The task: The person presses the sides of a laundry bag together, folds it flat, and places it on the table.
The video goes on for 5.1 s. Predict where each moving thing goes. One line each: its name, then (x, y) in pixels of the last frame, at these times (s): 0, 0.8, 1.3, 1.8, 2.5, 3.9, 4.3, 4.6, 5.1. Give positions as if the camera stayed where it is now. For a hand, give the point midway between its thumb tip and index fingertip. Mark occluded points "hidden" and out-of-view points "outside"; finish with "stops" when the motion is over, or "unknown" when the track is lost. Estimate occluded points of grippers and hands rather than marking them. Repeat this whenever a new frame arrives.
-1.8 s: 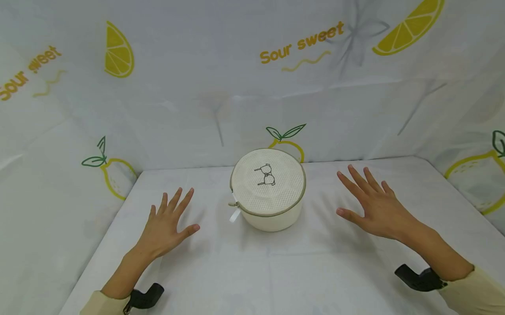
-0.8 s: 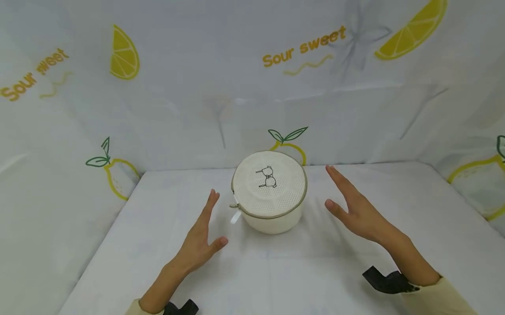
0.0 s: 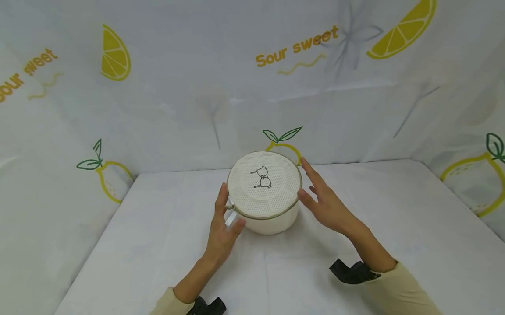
round white mesh laundry bag: (265, 192) (264, 191) (264, 191) (265, 191) (262, 193) (262, 195) (262, 197) (260, 199) (259, 201)
left hand: (240, 202) (248, 205) (248, 198) (252, 201) (249, 195) (250, 195) stops

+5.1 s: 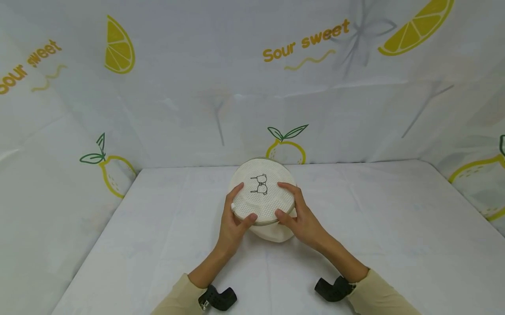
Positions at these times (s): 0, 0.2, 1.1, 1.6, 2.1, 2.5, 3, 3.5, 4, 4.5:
left hand: (255, 197) (255, 198) (259, 202) (262, 204) (264, 205) (264, 205) (264, 206) (267, 210) stops

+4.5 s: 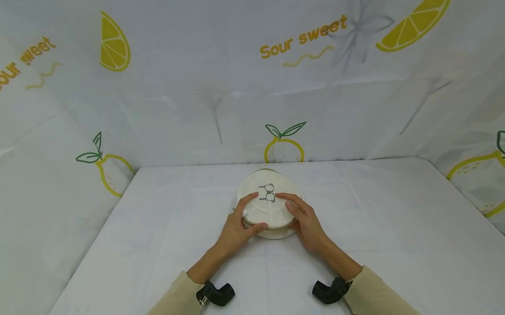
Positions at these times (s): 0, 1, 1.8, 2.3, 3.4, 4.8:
left hand: (268, 210) (267, 208) (259, 203) (259, 205) (263, 208) (263, 207)

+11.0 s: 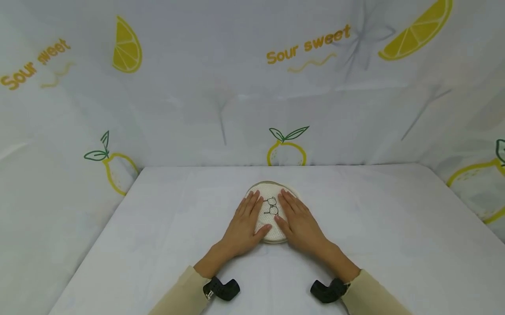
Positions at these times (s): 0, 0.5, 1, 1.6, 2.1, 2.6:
right hand: (284, 206) (290, 200) stops

